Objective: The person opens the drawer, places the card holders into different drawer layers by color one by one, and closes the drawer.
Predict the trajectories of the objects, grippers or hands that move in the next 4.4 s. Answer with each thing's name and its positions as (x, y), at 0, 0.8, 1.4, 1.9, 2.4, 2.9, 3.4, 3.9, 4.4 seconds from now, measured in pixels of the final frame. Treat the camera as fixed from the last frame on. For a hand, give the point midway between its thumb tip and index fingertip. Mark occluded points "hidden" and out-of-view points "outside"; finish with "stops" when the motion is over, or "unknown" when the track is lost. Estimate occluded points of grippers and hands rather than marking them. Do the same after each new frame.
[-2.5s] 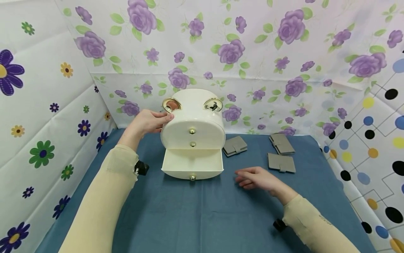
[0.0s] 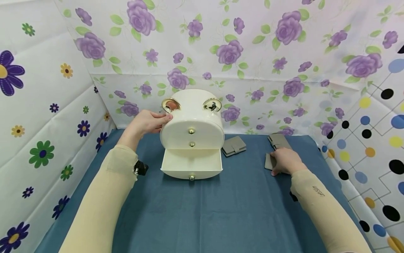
gray card holder: (276, 162) (275, 162) (276, 163) (274, 164) (267, 162) (261, 161) (255, 161) (249, 160) (235, 160)
right hand: (266, 163) (267, 163) (270, 163) (268, 163) (261, 162) (255, 161) (249, 161) (244, 160) (229, 160)

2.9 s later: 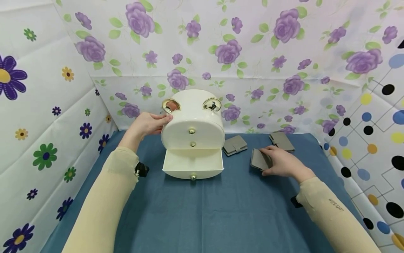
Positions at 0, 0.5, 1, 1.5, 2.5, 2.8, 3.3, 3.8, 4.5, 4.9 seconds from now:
gray card holder: (262, 160) (256, 160) (250, 159) (236, 159) (199, 158) (193, 161) (190, 160) (190, 160) (190, 161) (191, 164)
right hand: (256, 160) (250, 160) (245, 159) (230, 160) (196, 160) (190, 162) stops

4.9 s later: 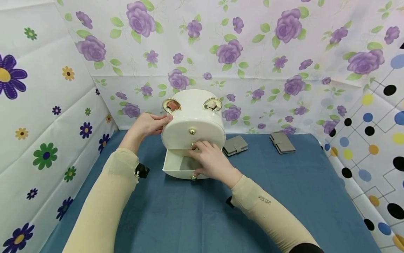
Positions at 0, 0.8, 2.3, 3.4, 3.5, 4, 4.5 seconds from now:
right hand: (189, 163) (189, 163) (226, 158) (233, 144) (232, 144) (232, 147) (233, 148)

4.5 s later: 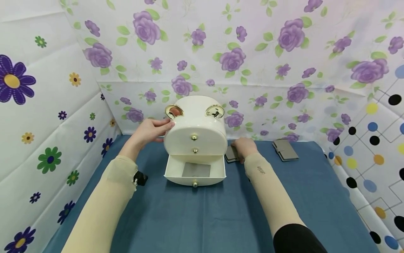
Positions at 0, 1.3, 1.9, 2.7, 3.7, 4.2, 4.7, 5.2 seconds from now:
gray card holder: (234, 153) (234, 154) (238, 157) (241, 161) (244, 161) (241, 163) (238, 164) (229, 166)
right hand: (235, 154) (234, 155) (238, 161) (239, 161) (242, 162) (240, 164) (234, 166) (226, 168)

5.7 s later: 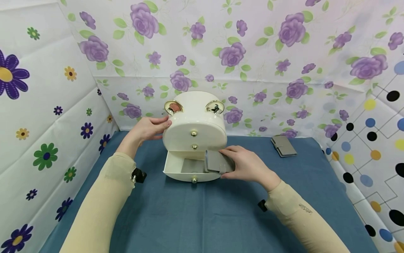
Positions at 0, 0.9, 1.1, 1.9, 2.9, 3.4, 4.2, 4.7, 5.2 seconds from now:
gray card holder: (218, 162) (205, 162) (204, 162) (202, 162) (201, 164) stops
right hand: (217, 163) (204, 162) (203, 162) (201, 162) (201, 162) (201, 162) (203, 162) (208, 161) (222, 159)

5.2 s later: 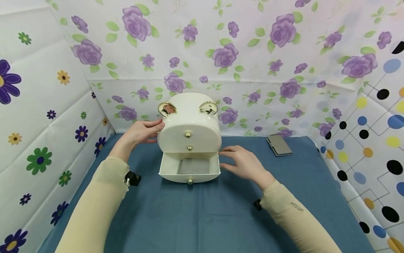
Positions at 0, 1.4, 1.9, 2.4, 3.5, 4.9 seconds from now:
right hand: (217, 160) (273, 144) (274, 151) stops

